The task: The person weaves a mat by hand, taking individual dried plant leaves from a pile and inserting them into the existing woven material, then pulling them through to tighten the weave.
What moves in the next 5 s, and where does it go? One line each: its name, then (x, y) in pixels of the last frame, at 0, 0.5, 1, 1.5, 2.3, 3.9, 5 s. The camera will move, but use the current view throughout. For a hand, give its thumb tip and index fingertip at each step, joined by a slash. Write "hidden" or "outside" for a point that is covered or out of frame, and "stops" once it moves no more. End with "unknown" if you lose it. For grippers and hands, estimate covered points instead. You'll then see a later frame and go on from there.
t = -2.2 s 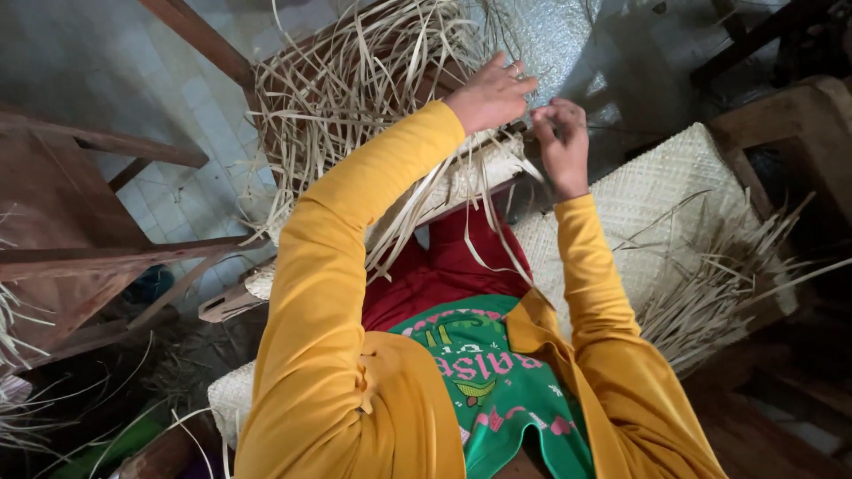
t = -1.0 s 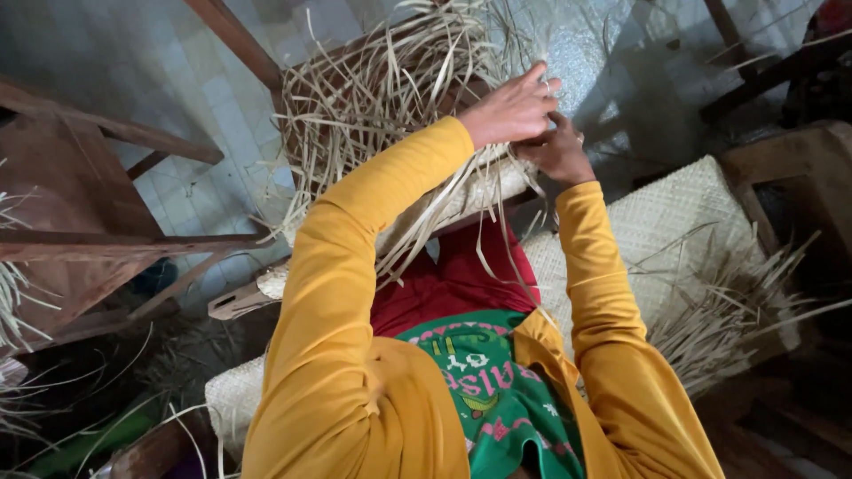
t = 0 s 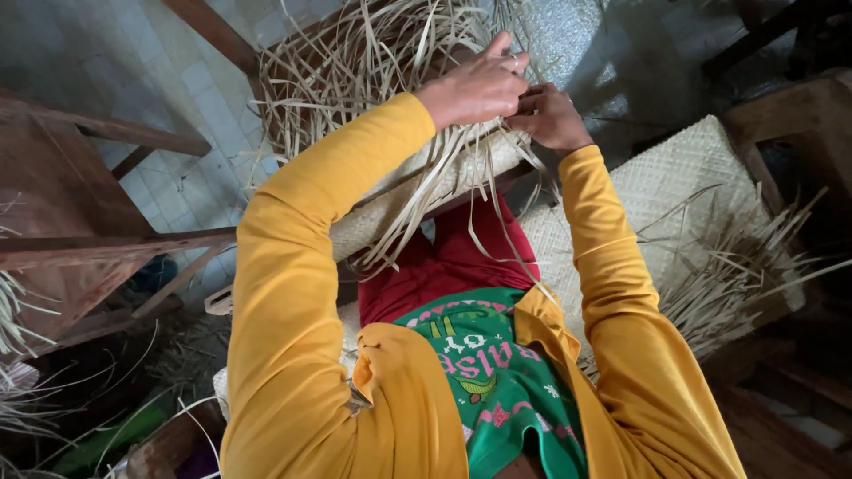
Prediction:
partly woven leaf mat: (415, 180) (413, 180) (416, 183) (412, 182) (408, 185) (396, 169) (421, 176)
left hand: (506, 104)/(499, 106) (491, 101)/(485, 102) (494, 101)/(493, 100) (497, 109)/(489, 111) (470, 111)/(466, 111) unknown

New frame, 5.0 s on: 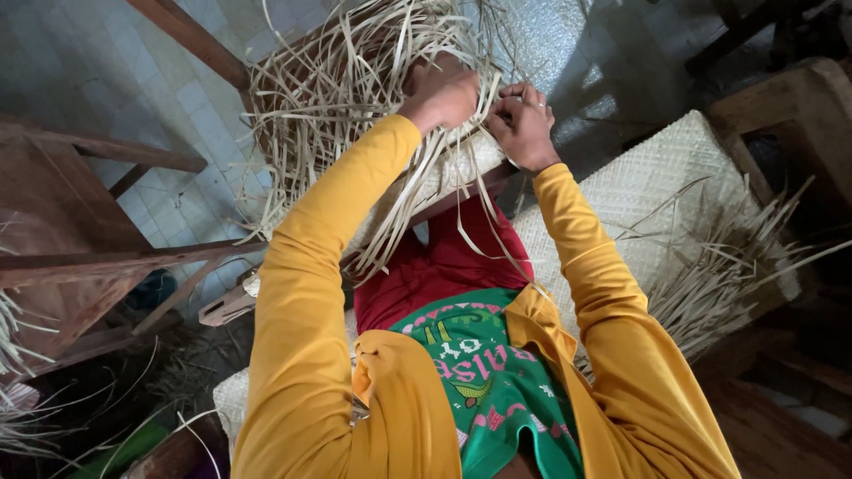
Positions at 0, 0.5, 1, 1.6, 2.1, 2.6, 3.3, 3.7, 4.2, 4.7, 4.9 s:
partly woven leaf mat: (415, 184) (417, 191) (429, 179) (438, 177) (401, 208) (380, 171) (423, 183) (420, 180) stops
dried leaf strip: (489, 96) (488, 98) (501, 82) (511, 104) (511, 104) (490, 54) (488, 61) (488, 63) (505, 60) stops
left hand: (455, 106)/(464, 101) (487, 117)/(472, 126) (479, 111)/(475, 105) (553, 18)/(532, 19) (462, 154)/(486, 151) (474, 120)/(465, 112) (464, 113)/(456, 119) (472, 102)/(455, 120) (470, 105)/(468, 105) stops
right hand: (488, 121)/(494, 121) (495, 122)/(494, 117) (489, 121)/(495, 118) (494, 121)/(496, 117) (497, 114)/(490, 113) (484, 118)/(487, 118) (489, 120)/(488, 120) (485, 120)/(490, 116) (487, 117)/(491, 117) (489, 117)/(498, 101) (485, 117)/(492, 114)

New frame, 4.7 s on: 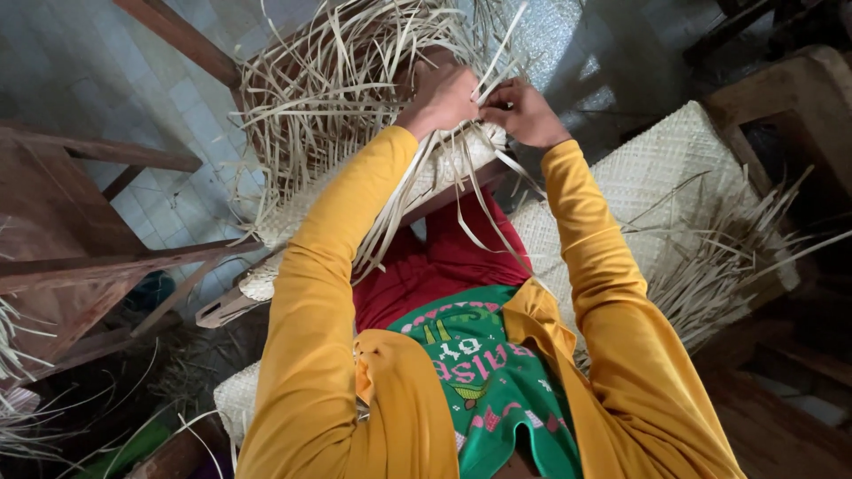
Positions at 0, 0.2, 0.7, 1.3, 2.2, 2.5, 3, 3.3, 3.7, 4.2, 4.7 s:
dried leaf strip: (498, 55) (499, 57) (499, 56) (500, 61) (487, 45) (487, 48) (477, 44) (485, 51) (489, 69) (486, 74) (489, 49)
left hand: (473, 108)/(466, 102) (470, 107)/(465, 108) (471, 102)/(463, 108) (471, 104)/(462, 109) (465, 100)/(461, 105) (466, 100)/(461, 103) (448, 95)/(439, 107) (449, 105)/(450, 102) (447, 109)/(450, 109) (443, 107)/(454, 102) (441, 103)/(443, 113)
right hand: (484, 117)/(493, 100) (481, 117)/(488, 113) (483, 114)/(487, 107) (499, 91)/(502, 90) (481, 110)/(478, 108) (477, 114)/(479, 107) (479, 112)/(480, 103) (479, 113)/(478, 103) (483, 109)/(482, 106) (480, 110)/(485, 110) (484, 108)/(480, 105)

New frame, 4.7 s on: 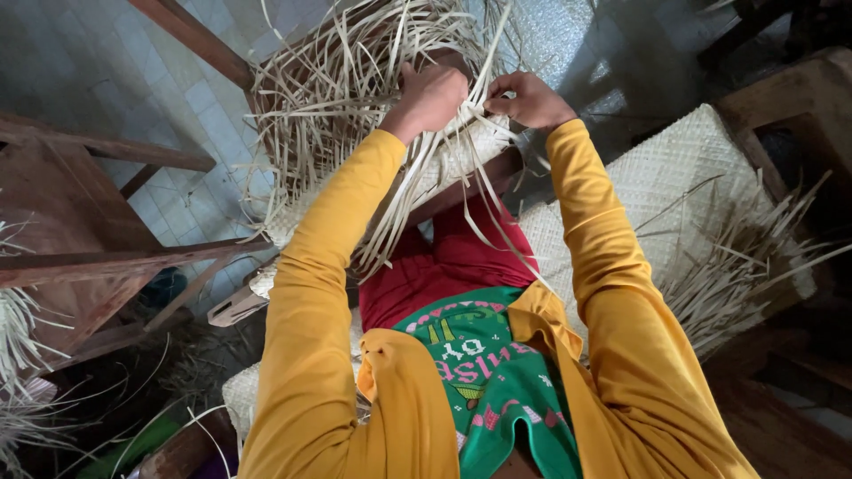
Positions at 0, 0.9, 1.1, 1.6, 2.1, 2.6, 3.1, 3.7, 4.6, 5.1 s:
dried leaf strip: (494, 51) (494, 49) (494, 49) (489, 116) hidden hidden hidden hidden hidden hidden
long dried leaf strip: hidden hidden hidden hidden hidden hidden hidden (496, 53) (549, 151) hidden
left hand: (446, 105)/(447, 115) (455, 100)/(453, 110) (444, 98)/(443, 111) (458, 91)/(448, 108) (464, 96)/(446, 111) (463, 103)/(454, 113) (464, 106)/(452, 112) (458, 97)/(459, 109) (461, 101)/(448, 107) (467, 100)/(462, 107)
right hand: (489, 110)/(485, 107) (488, 93)/(490, 94) (482, 83)/(486, 86) (468, 126)/(465, 120) (496, 103)/(490, 100) (477, 122)/(482, 110) (520, 28)/(510, 23) (478, 88)/(482, 86) (558, 153)/(559, 156) (496, 108)/(499, 101)

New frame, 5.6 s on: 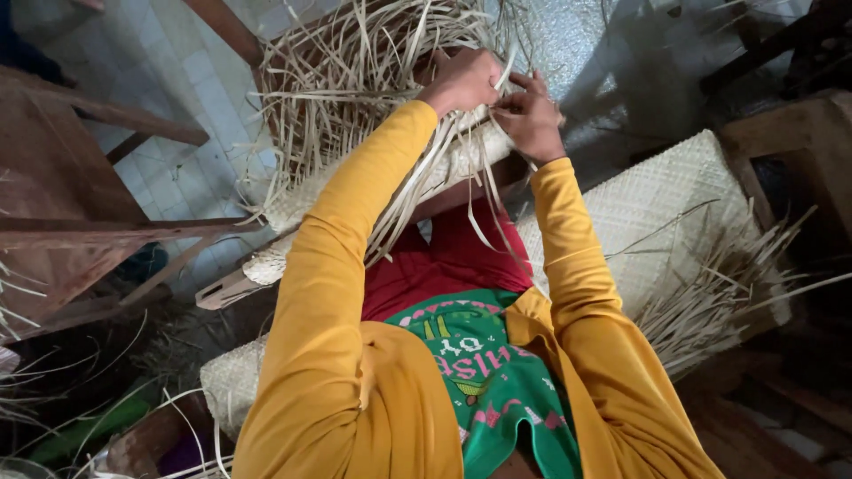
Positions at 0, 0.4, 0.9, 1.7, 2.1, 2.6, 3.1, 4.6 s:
left hand: (491, 97)/(480, 96) (500, 99)/(487, 99) (509, 85)/(498, 83) (472, 128)/(487, 128) (513, 103)/(522, 102) (505, 89)/(512, 89) (513, 88)/(518, 91) (501, 95)/(499, 92)
right hand: (494, 115)/(499, 111) (487, 113)/(501, 111) (488, 114)/(505, 92) (487, 107)/(504, 105) (498, 116)/(508, 110) (496, 113)/(511, 109) (501, 118)/(510, 118) (504, 114)/(507, 110)

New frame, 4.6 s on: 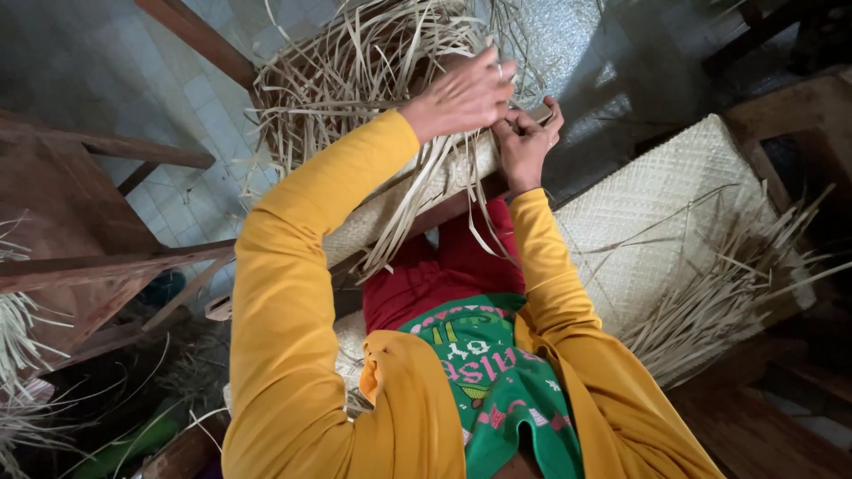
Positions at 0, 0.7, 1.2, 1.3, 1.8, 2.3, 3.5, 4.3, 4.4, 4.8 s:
partly woven leaf mat: (410, 182) (402, 182) (391, 178) (386, 179) (410, 179) stops
left hand: (490, 103)/(487, 100) (465, 109)/(460, 111) (415, 54)/(428, 52) (381, 11)/(387, 19) (482, 107)/(464, 109) (465, 100)/(455, 107) (474, 105)/(458, 112) (480, 106)/(461, 112) (479, 105)/(461, 111) (485, 109)/(473, 115)
right hand: (494, 121)/(497, 117) (497, 121)/(495, 116) (492, 117)/(496, 112) (491, 117)/(496, 111) (490, 116)/(493, 115) (486, 118)/(495, 118) (487, 118)/(494, 114) (486, 131)/(489, 122) (492, 133)/(493, 125) (506, 100)/(505, 106)

